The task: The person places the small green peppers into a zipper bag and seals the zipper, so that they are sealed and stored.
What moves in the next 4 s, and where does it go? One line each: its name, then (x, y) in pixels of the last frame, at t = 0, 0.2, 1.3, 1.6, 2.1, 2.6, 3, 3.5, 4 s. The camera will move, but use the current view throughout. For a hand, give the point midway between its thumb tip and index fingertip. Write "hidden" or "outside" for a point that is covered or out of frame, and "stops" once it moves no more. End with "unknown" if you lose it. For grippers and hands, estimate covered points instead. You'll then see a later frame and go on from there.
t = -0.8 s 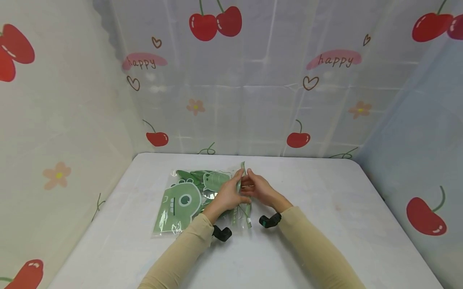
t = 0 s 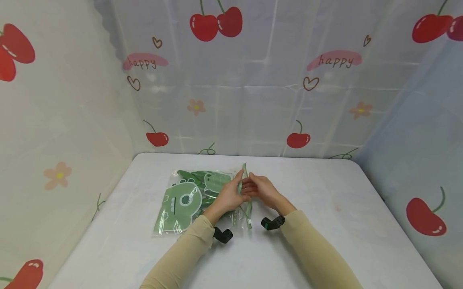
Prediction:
left hand: (248, 183) (247, 182) (254, 191) (251, 190) (253, 199) (249, 214) (250, 227) (247, 221) (244, 218)
right hand: (247, 178) (252, 179) (252, 186) (250, 192) (249, 197) (249, 195) (247, 191) (247, 189) (248, 201)

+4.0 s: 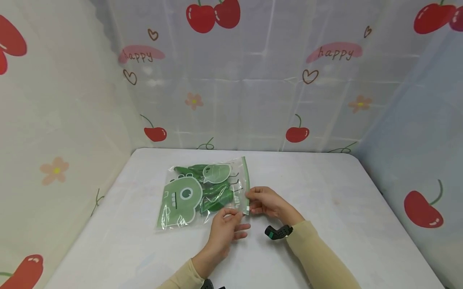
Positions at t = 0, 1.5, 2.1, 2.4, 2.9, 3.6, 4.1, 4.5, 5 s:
right hand: (247, 196) (250, 202) (252, 209) (251, 213) (251, 213) (252, 211) (251, 209) (251, 206) (251, 200)

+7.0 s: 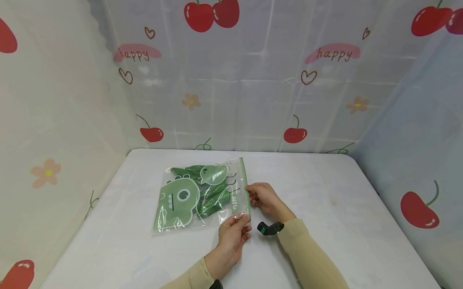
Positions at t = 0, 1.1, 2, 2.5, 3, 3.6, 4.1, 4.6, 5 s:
right hand: (247, 189) (246, 181) (246, 175) (246, 174) (245, 172) (246, 169) (244, 166) (244, 163) (244, 162)

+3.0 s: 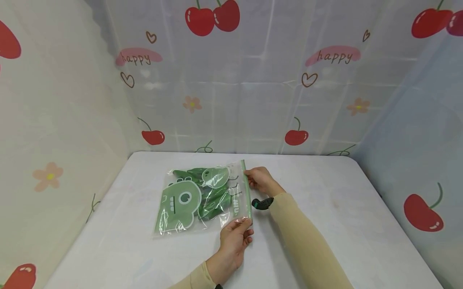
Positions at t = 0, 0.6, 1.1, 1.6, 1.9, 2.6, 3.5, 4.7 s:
right hand: (246, 174) (247, 171) (245, 168) stops

